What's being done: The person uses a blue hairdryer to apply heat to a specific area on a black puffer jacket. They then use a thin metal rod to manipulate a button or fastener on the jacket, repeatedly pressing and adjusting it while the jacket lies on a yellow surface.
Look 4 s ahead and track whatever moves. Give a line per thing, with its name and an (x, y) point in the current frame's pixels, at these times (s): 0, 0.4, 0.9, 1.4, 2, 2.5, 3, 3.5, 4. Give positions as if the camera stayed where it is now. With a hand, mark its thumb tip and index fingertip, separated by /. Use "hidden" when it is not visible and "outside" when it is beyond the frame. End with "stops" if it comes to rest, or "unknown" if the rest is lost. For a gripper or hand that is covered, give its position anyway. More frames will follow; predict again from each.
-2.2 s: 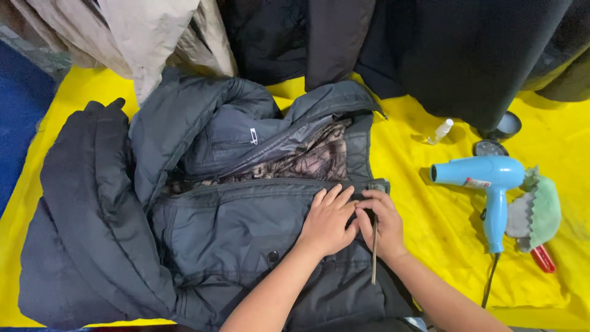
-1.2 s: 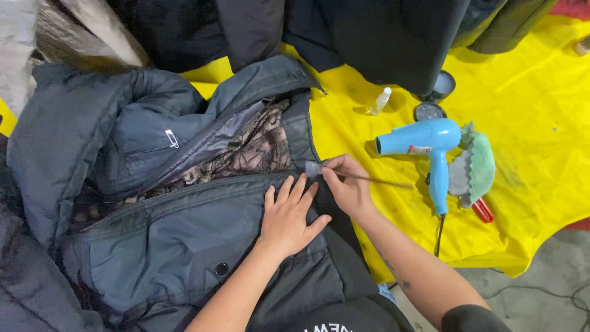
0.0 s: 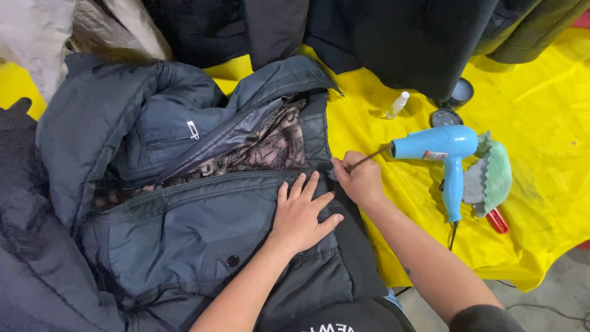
thin brown rod with gray padded tip: (361, 161) (382, 170) (384, 228) (383, 225) (379, 226) (374, 218) (576, 124) (505, 40) (493, 39)
left hand: (340, 215)/(333, 195) (340, 216)/(334, 195) (324, 204)/(328, 201) (330, 205)/(328, 214) (324, 200)/(317, 213) (320, 196)/(324, 195) (327, 201)/(328, 205) (325, 203)/(325, 204) (324, 202)/(323, 205)
right hand: (335, 160)/(345, 172) (347, 168)/(355, 183) (329, 206)/(335, 217) (333, 206)/(332, 213) (325, 213)/(329, 220) (318, 220)/(318, 215) (499, 108)/(507, 109) (466, 75)/(473, 63) (459, 79)/(464, 68)

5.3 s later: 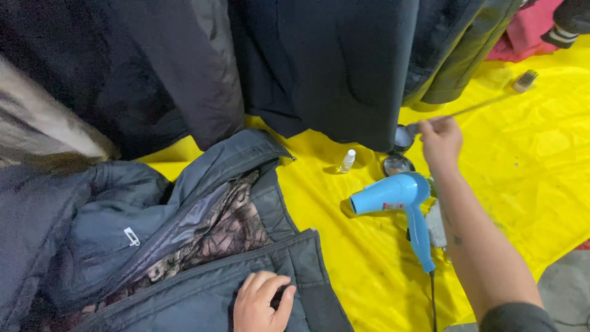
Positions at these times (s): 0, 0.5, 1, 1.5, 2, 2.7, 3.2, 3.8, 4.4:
thin brown rod with gray padded tip: (463, 112) (357, 223) (332, 218) (340, 224) (334, 223) (321, 239) (320, 240) (320, 242) (291, 242)
left hand: (292, 284)/(291, 283) (291, 291)/(292, 280) (293, 294)/(296, 287) (296, 292)/(295, 285) (293, 296)/(296, 291) (292, 300)/(285, 291) (293, 302)/(284, 298) (293, 303)/(284, 296) (292, 303)/(281, 292)
right hand: (421, 121)/(428, 123) (318, 244)/(326, 251) (294, 234)/(301, 243) (304, 250)/(311, 252) (301, 252)/(310, 261) (290, 262)/(299, 266) (291, 263)/(298, 265) (293, 276)/(302, 275) (280, 275)/(286, 276)

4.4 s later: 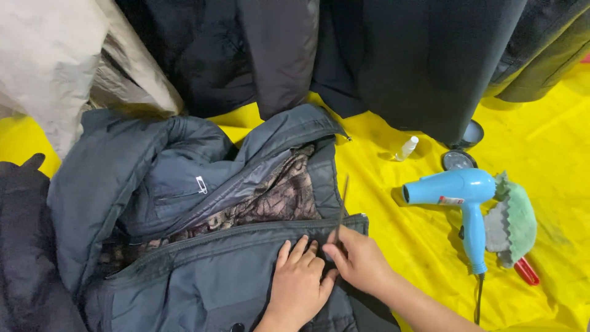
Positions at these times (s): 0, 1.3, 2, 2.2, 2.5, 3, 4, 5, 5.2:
thin brown rod with gray padded tip: (341, 214) (344, 239) (377, 193) (367, 214) (383, 195) (386, 199) (381, 194) (381, 193) (387, 190)
left hand: (335, 271)/(323, 259) (334, 272)/(323, 259) (337, 272)/(323, 262) (336, 273)/(322, 263) (336, 271)/(323, 263) (335, 271)/(328, 251) stops
right hand: (327, 243)/(332, 245) (325, 252)/(327, 254) (340, 220)/(341, 225) (337, 232)/(341, 234) (347, 224)/(349, 233) (350, 222)/(354, 224) (351, 223)/(357, 227) (350, 214)/(356, 217) (347, 213)/(351, 217)

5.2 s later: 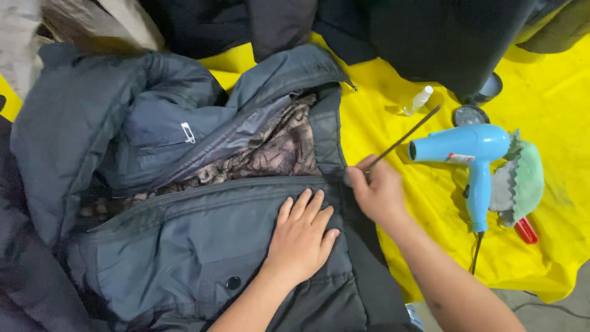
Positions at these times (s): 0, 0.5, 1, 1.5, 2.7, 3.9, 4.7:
thin brown rod with gray padded tip: (394, 147) (391, 152) (401, 163) (383, 184) (377, 145) (336, 153) (377, 141)
left hand: (336, 230)/(330, 209) (336, 231)/(329, 209) (335, 231)/(329, 209) (335, 232)/(329, 213) (334, 231)/(318, 215) (332, 232)/(314, 217) (334, 233)/(316, 222)
right hand: (349, 170)/(353, 175) (352, 175)/(357, 178) (359, 185)/(362, 188) (354, 193)/(358, 196) (333, 172)/(337, 181) (312, 177)/(319, 177) (342, 170)/(349, 173)

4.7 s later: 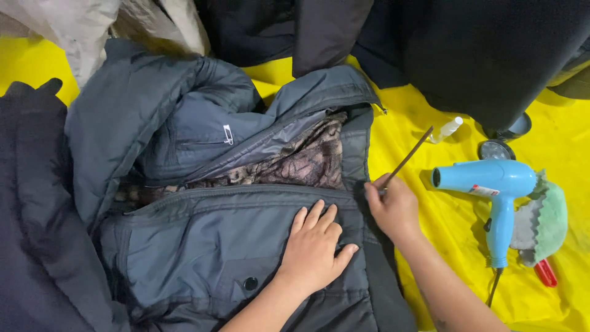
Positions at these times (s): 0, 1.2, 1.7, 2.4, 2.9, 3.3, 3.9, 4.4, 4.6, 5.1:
thin brown rod with gray padded tip: (404, 162) (384, 181) (421, 187) (370, 188) (364, 188) (371, 193) (358, 186) (347, 185) (370, 182) (383, 186)
left hand: (355, 246)/(337, 234) (354, 248)/(337, 238) (356, 249)/(338, 238) (355, 249)/(336, 239) (354, 247)/(341, 237) (355, 248)/(338, 241) (345, 239)/(330, 212) (342, 241)/(330, 213) (347, 242)/(329, 221) (348, 243)/(330, 219)
right hand: (366, 186)/(372, 190) (350, 201)/(353, 203) (376, 203)/(378, 208) (341, 200)/(342, 200) (332, 201)/(333, 203) (337, 199)/(339, 200) (330, 200)/(331, 201) (324, 202)/(326, 202) (344, 196)/(347, 199) (358, 198)/(358, 196)

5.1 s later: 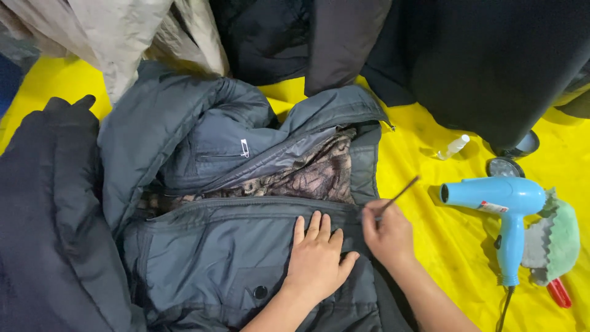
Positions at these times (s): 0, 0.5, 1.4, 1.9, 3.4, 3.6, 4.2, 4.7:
thin brown rod with gray padded tip: (392, 200) (399, 198) (409, 188) (379, 191) (396, 202) (390, 208) (403, 211) (397, 211)
right hand: (367, 212)/(367, 209) (365, 214)/(372, 219) (362, 203)/(372, 215) (344, 202)/(354, 209) (349, 208)/(355, 216) (349, 211)/(357, 219) (359, 211)/(367, 221) (355, 219)/(366, 228)

